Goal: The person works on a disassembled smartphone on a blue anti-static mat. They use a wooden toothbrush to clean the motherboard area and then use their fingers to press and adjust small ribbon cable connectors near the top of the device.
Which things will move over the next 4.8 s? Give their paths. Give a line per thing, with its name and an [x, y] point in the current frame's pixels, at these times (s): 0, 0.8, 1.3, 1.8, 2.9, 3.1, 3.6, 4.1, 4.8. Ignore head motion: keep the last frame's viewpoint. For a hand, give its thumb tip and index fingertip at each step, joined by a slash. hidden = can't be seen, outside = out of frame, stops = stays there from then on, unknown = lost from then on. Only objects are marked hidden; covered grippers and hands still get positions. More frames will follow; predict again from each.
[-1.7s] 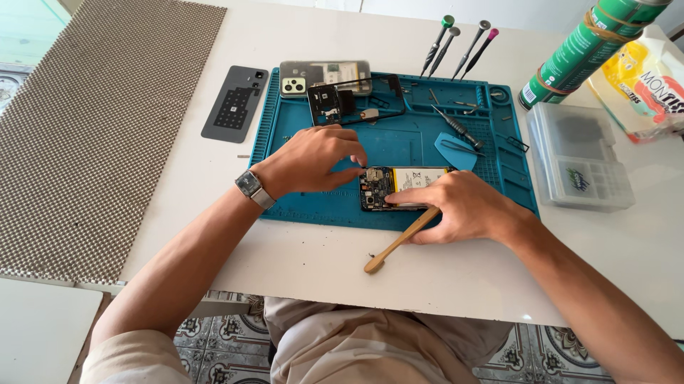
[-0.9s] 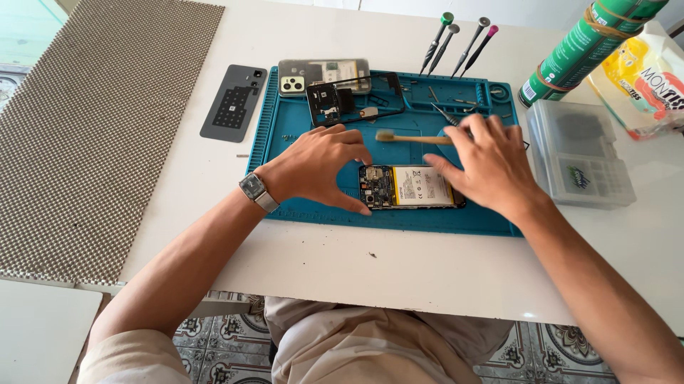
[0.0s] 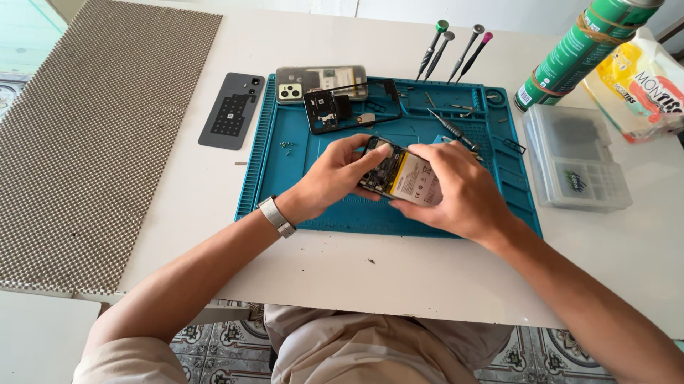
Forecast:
left hand: [383, 150]/[389, 157] [387, 166]/[397, 158] [375, 157]/[375, 149] [375, 158]/[375, 150] [376, 156]/[376, 148] [375, 156]/[375, 149] [378, 160]/[377, 146] [381, 171]/[382, 140] [380, 175]/[384, 142]
right hand: [397, 203]/[414, 149] [401, 207]/[397, 161] [403, 207]/[396, 162] [404, 206]/[393, 161] [404, 207]/[391, 162] [405, 207]/[391, 162] [405, 209]/[390, 161] [405, 207]/[393, 161] [406, 208]/[399, 159]

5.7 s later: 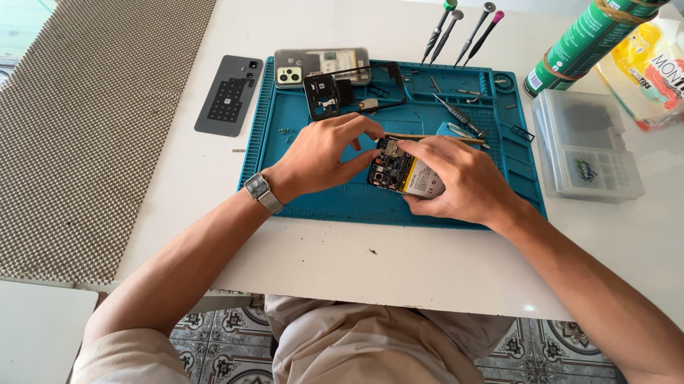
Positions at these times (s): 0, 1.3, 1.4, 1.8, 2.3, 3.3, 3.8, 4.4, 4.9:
left hand: [374, 155]/[377, 135] [378, 151]/[385, 136] [377, 151]/[384, 136] [370, 150]/[376, 145] [376, 164]/[376, 153] [380, 153]/[384, 158] [380, 146]/[382, 162] [380, 162]/[386, 155] [380, 162]/[386, 152]
right hand: [410, 197]/[401, 146] [410, 199]/[399, 151] [409, 199]/[399, 150] [409, 209]/[401, 146] [409, 206]/[399, 146] [410, 208]/[398, 146] [411, 209]/[389, 159] [413, 209]/[390, 158] [409, 207]/[389, 148]

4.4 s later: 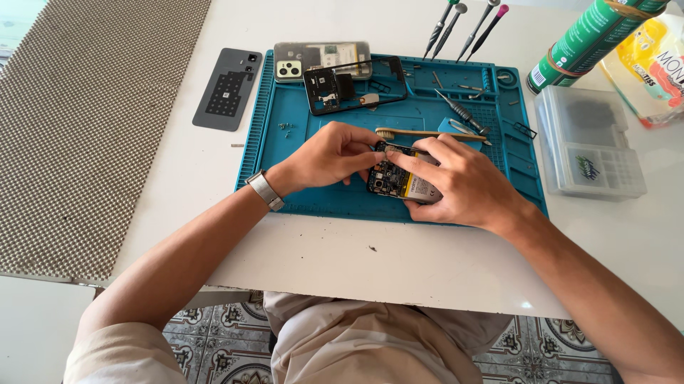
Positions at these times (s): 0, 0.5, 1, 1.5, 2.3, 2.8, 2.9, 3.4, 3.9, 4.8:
opened smartphone with exposed battery: [420, 179] [421, 178] [420, 177] [421, 180] [419, 182] [418, 182] [418, 183] [421, 181] [382, 203] [379, 213]
left hand: [381, 158]/[387, 151] [381, 158]/[386, 147] [384, 159]/[389, 147] [377, 147]/[383, 148] [380, 154]/[380, 155] [379, 155]/[382, 154] [380, 150]/[384, 149] [396, 152]/[408, 144] [385, 158]/[385, 160] [385, 173]/[380, 160]
right hand: [413, 206]/[390, 154] [410, 204]/[390, 143] [409, 202]/[397, 141] [411, 202]/[393, 156] [409, 205]/[390, 159] [409, 205]/[390, 158] [409, 205]/[390, 158] [397, 193]/[416, 134] [407, 173]/[407, 157] [408, 181]/[396, 158]

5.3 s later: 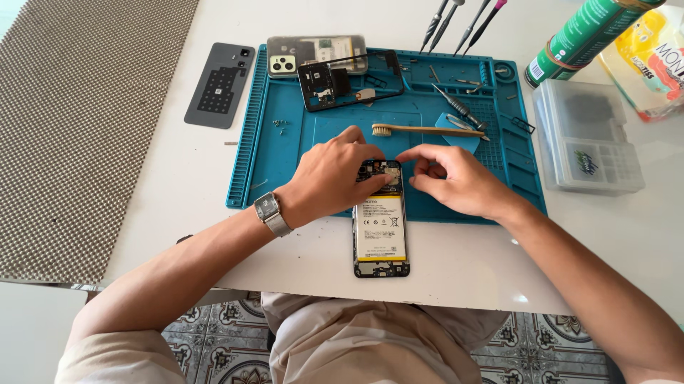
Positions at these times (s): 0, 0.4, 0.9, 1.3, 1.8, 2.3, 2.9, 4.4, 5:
left hand: [391, 182]/[381, 162] [390, 184]/[376, 160] [395, 205]/[388, 182] stops
right hand: [413, 182]/[398, 164] [421, 173]/[415, 162] [419, 175]/[410, 167] [418, 177]/[406, 166] [413, 180]/[400, 164] [414, 182]/[400, 166] [411, 183]/[400, 168] [412, 180]/[399, 164] [414, 181]/[401, 171]

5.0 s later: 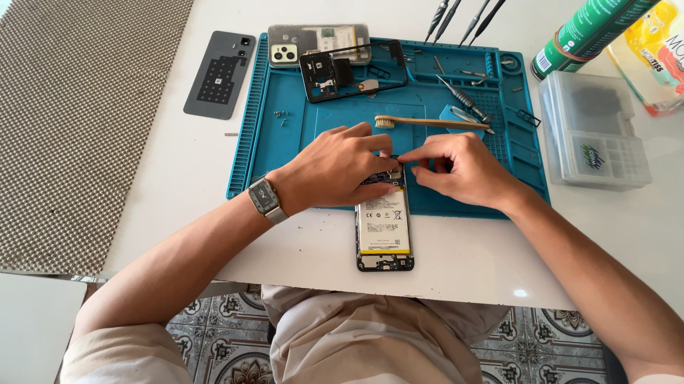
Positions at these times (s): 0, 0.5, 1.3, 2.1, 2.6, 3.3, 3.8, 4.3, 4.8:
left hand: [395, 195]/[391, 171] [394, 195]/[390, 171] [392, 186]/[392, 155] [391, 185]/[394, 162] [394, 187]/[392, 168] [390, 187]/[396, 165] stops

